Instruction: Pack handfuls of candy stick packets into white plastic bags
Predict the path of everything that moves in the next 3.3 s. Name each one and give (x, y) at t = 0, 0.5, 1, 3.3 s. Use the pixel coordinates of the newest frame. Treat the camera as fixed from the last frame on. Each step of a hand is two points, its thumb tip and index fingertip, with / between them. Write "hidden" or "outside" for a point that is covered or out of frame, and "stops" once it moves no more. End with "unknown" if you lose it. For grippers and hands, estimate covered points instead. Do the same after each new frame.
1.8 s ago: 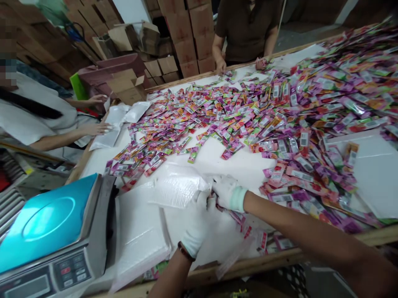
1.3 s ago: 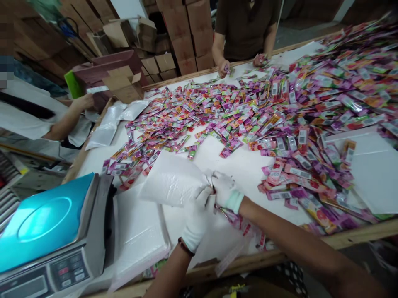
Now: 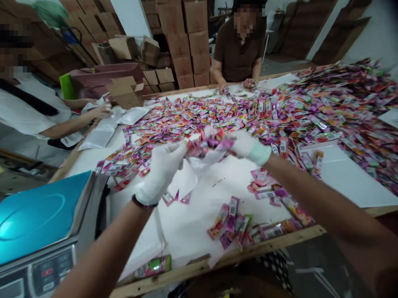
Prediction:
white plastic bag: (199, 164) (200, 143) (216, 189) (209, 188)
left hand: (187, 148)/(184, 162) (180, 126)/(177, 134) (219, 178)/(218, 176) (228, 188)/(228, 179)
right hand: (219, 147)/(227, 151) (224, 127)/(229, 131) (244, 211)/(236, 208) (238, 206)/(231, 207)

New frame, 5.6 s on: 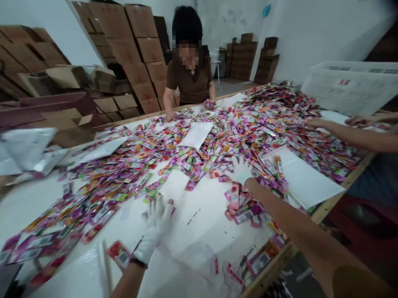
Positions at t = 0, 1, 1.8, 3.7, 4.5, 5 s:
handful of candy stick packets: hidden (191, 239) (193, 242) (186, 263) (137, 222) (143, 229)
small bunch of candy stick packets: hidden hidden hidden (190, 203) (179, 191) (166, 191)
right hand: (225, 172)/(233, 158) (189, 205)/(181, 206) (197, 218)/(192, 216) (184, 217)/(191, 207) (180, 197)/(177, 192) (166, 195)/(166, 194)

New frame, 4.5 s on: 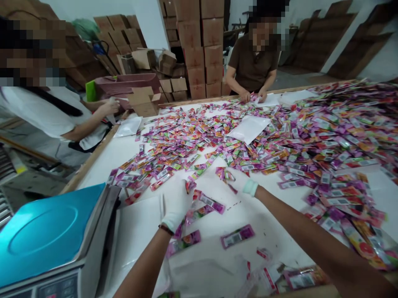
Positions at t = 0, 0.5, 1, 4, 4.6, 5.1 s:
handful of candy stick packets: (190, 187) (194, 194) (187, 186) (223, 198) (235, 203) (213, 204)
small bunch of candy stick packets: (225, 175) (212, 171) (209, 184) hidden hidden hidden
small bunch of candy stick packets: hidden hidden hidden (283, 158) (267, 168) (255, 175)
left hand: (190, 189)/(188, 189) (199, 196)/(193, 197) (189, 190)/(188, 188) (228, 204)/(224, 199) (229, 206)/(232, 202) (220, 212)/(216, 209)
right hand: (225, 180)/(222, 175) (213, 174)/(211, 174) (210, 190)/(207, 183) (275, 166)/(276, 159) unknown

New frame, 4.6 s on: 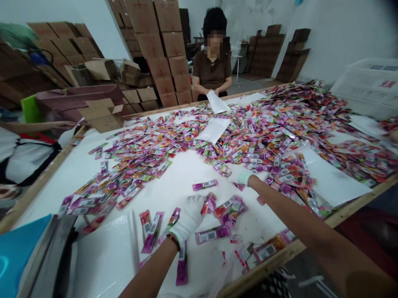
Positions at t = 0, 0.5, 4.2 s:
white plastic bag: (106, 258) (106, 258) (158, 223)
handful of candy stick packets: (207, 203) (184, 208) (198, 217)
small bunch of candy stick packets: (230, 164) (222, 172) hidden
left hand: (202, 207)/(205, 202) (190, 215)/(187, 213) (195, 221)/(196, 211)

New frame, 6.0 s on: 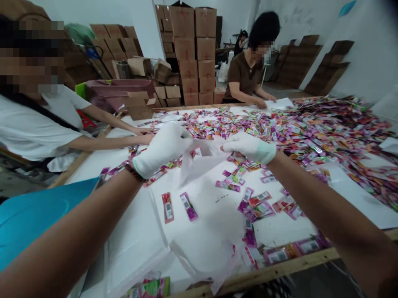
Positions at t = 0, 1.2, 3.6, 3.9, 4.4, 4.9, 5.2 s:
white plastic bag: (200, 161) (194, 187) (149, 126) stops
handful of candy stick packets: hidden hidden (230, 180) (227, 187) (196, 215) (196, 215) (193, 214)
right hand: (222, 152)/(233, 155) (204, 218)/(204, 218) (253, 158)/(258, 149) (232, 192)/(232, 176) (257, 181)/(252, 178) (207, 189)/(208, 183) (201, 203)/(202, 192)

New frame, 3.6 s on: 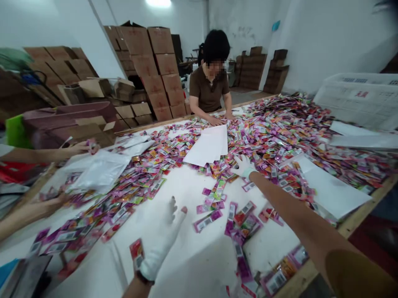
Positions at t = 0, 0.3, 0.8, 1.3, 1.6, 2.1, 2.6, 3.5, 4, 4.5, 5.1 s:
handful of candy stick packets: (215, 199) (211, 210) (178, 265) (178, 265) (173, 264) (178, 279) (184, 269) (189, 236) (182, 226) (178, 214) (175, 203)
small bunch of candy stick packets: hidden hidden hidden hidden hidden (204, 210) (222, 211) (234, 200) (225, 213) (222, 211) hidden
right hand: (231, 168)/(234, 157) (216, 217)/(214, 196) (239, 195)/(235, 192) (187, 223)/(188, 213) (182, 244)/(183, 227) (205, 217)/(204, 211) (226, 214)/(223, 211) (242, 199)/(238, 194) (234, 208)/(224, 206) (225, 212)/(223, 205) (221, 177)/(219, 171)

